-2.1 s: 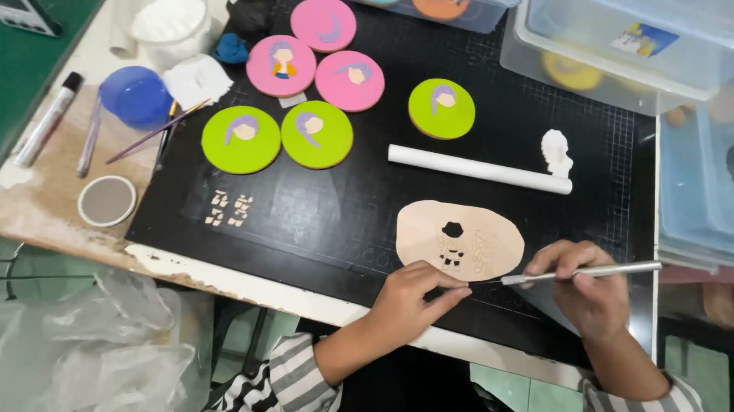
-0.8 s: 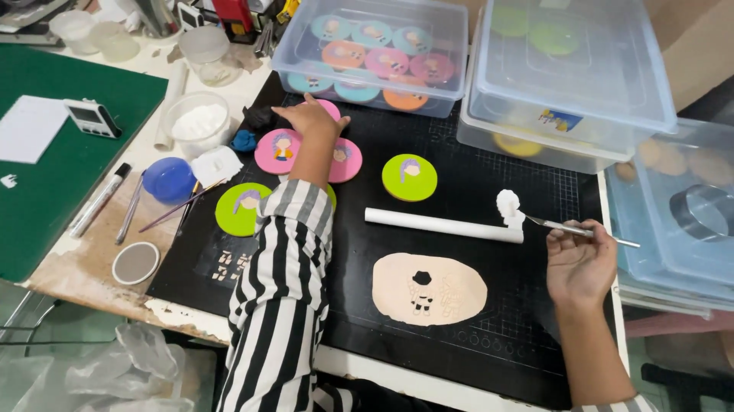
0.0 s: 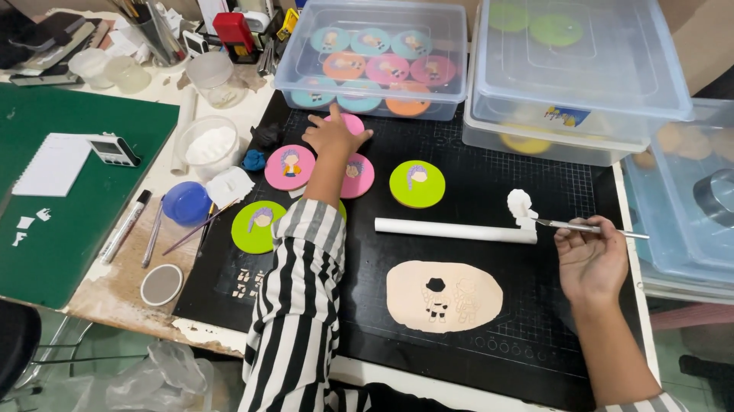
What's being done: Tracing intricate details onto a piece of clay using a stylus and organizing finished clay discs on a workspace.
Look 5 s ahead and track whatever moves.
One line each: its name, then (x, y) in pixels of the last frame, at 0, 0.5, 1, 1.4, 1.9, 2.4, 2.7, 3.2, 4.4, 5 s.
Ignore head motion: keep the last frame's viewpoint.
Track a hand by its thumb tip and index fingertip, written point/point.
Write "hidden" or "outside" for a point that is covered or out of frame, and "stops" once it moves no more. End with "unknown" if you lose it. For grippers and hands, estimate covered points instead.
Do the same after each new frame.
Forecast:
silver craft knife: (589, 229) (589, 227) (577, 235) (577, 237) (545, 243) (528, 261) (533, 261) (522, 266) (518, 261) (516, 258)
pink disc with purple braid: (347, 126) (359, 120) (347, 316) (324, 302) (331, 292) (343, 283) stops
left hand: (373, 133)/(331, 103) (376, 124)/(350, 111) (344, 352)/(358, 310) (339, 333)/(332, 269) (339, 330)/(344, 275) (355, 316)/(346, 269) (366, 326)/(340, 267) (365, 329)/(340, 266) (363, 317)/(343, 275) (359, 314)/(341, 279)
right hand: (603, 223)/(592, 224) (603, 222)/(592, 224) (587, 229)/(579, 232) (594, 234)/(586, 233) (560, 237)/(547, 239) (505, 259)/(512, 260) (511, 265)/(522, 257) (500, 270)/(507, 254) (501, 266)/(503, 258) (500, 262)/(500, 254)

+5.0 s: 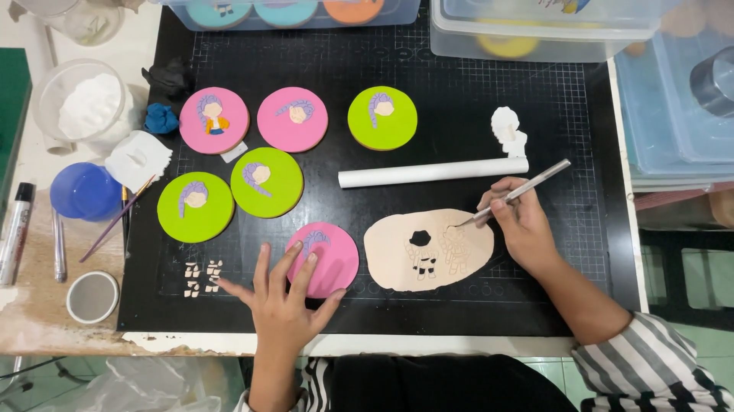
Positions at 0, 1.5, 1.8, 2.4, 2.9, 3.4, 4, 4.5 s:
silver craft knife: (513, 193) (503, 185) (523, 177) (527, 177) (555, 177) (380, 300) (368, 296) (366, 296)
pink disc with purple braid: (321, 260) (321, 262) (321, 262) (321, 262) (318, 263) (324, 279) stops
small beige clay face cutout: (454, 231) (458, 235) (456, 244) (309, 286) (291, 295) (291, 295) (283, 292) (281, 283)
left hand: (343, 287)/(315, 254) (449, 237)/(451, 231) (446, 243)/(447, 233) (320, 273)/(314, 270) (333, 291)/(298, 239) (354, 314)/(306, 260) (346, 321)/(320, 283) (345, 314)/(312, 280)
right hand: (494, 201)/(494, 190) (488, 191)/(481, 169) (515, 179)/(501, 161) (517, 176)/(505, 162) (555, 172)/(554, 163) (352, 296)/(345, 282) (345, 301)/(337, 279) (341, 299)/(334, 279)

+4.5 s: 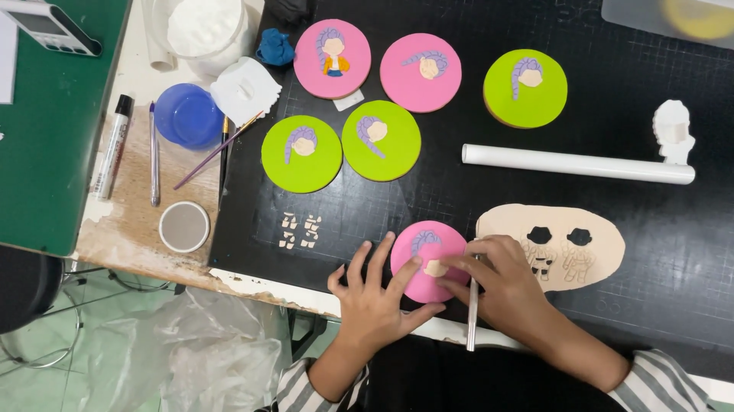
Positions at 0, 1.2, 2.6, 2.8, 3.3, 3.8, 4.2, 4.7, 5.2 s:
silver craft knife: (474, 286) (467, 279) (470, 281) (474, 279) (475, 277) (469, 276) (486, 276) (497, 283) (503, 306)
small beige clay face cutout: (436, 268) (430, 251) (428, 251) (429, 252) stops
right hand: (441, 283)/(441, 261) (437, 271)/(443, 255) (442, 270)/(434, 250) (446, 270)/(445, 247) (441, 274)/(443, 242) (437, 279)/(430, 254) (448, 270)/(454, 253) (472, 257)/(468, 250) (459, 276)/(476, 283)

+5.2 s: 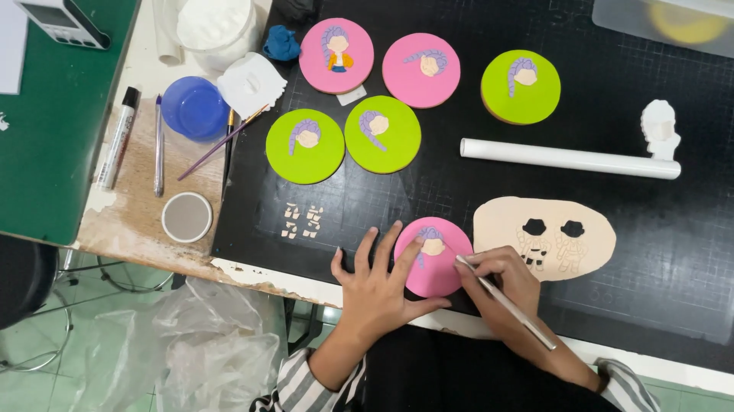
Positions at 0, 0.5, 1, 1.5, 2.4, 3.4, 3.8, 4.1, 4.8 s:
silver craft knife: (500, 296) (502, 296) (502, 293) (502, 292) (494, 287) (480, 283) (478, 281) (475, 280) (473, 277)
left hand: (452, 302)/(418, 239) (452, 302)/(417, 241) (452, 303)/(417, 241) (453, 305)/(433, 247) (456, 301)/(430, 240) (444, 295)/(420, 239) stops
right hand: (457, 268)/(473, 275) (460, 266)/(475, 278) (460, 265)/(476, 276) (458, 267)/(474, 272) (469, 265)/(469, 257) (459, 295)/(454, 257) (456, 292)/(455, 253) (452, 293)/(453, 253) (445, 296)/(454, 255)

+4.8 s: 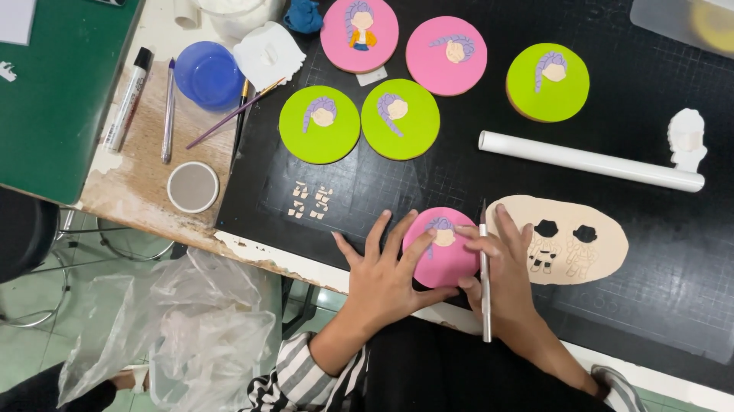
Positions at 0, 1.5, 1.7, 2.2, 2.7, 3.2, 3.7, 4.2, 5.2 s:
silver craft knife: (485, 269) (469, 280) (477, 284) (487, 285) (482, 285) (482, 276) (490, 275) (489, 274) (473, 274)
right hand: (456, 285)/(467, 245) (444, 308)/(451, 256) (452, 313)/(455, 257) (465, 311)/(464, 256) (457, 300)/(462, 257) (456, 286)/(464, 249) (469, 283)/(472, 245) (469, 285)/(472, 246) (443, 288)/(455, 247)

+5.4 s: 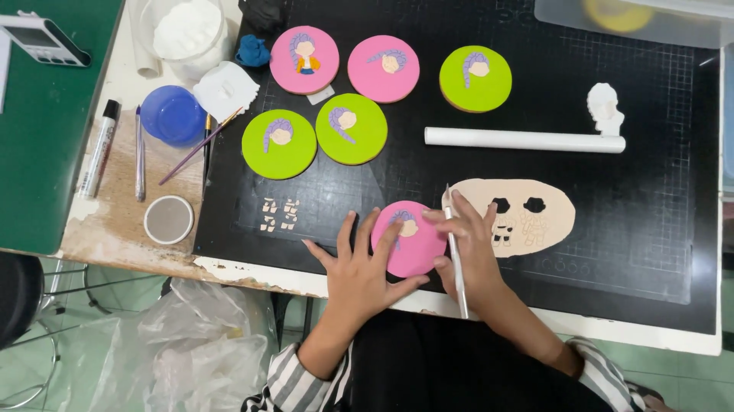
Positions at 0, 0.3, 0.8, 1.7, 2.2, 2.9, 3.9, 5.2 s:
silver craft knife: (455, 252) (480, 248) (485, 250) (662, 323) (638, 312) (631, 313) (632, 312) (479, 252)
left hand: (425, 272)/(401, 221) (423, 267)/(406, 219) (426, 263)/(413, 220) (424, 276)/(399, 223) (427, 274)/(412, 228) (429, 273)/(416, 227) (415, 269)/(399, 228) (427, 282)/(387, 231)
right hand: (432, 262)/(434, 226) (470, 249)/(458, 223) (477, 250)/(461, 223) (662, 315)/(668, 300) (635, 305)/(638, 287) (631, 306)/(632, 285) (634, 307)/(631, 286) (436, 249)/(448, 250)

